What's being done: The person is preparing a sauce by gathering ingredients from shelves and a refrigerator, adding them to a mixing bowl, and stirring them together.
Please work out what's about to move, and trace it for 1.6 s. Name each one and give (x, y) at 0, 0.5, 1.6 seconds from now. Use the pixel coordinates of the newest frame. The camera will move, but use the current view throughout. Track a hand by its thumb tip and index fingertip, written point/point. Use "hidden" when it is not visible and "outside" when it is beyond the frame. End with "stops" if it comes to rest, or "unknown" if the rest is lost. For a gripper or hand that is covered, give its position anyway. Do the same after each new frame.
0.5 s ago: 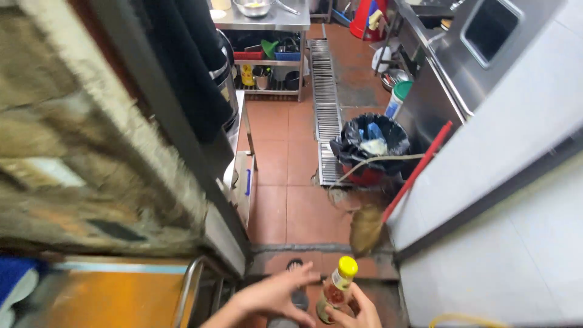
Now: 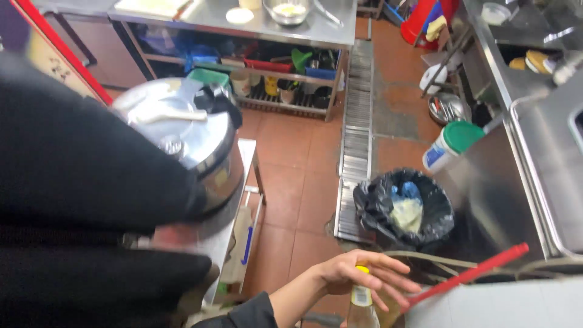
sauce bottle with yellow cap: outside (371, 156) outside
left hand: (379, 284)/(410, 271) (374, 125)/(386, 119) outside/(275, 2)

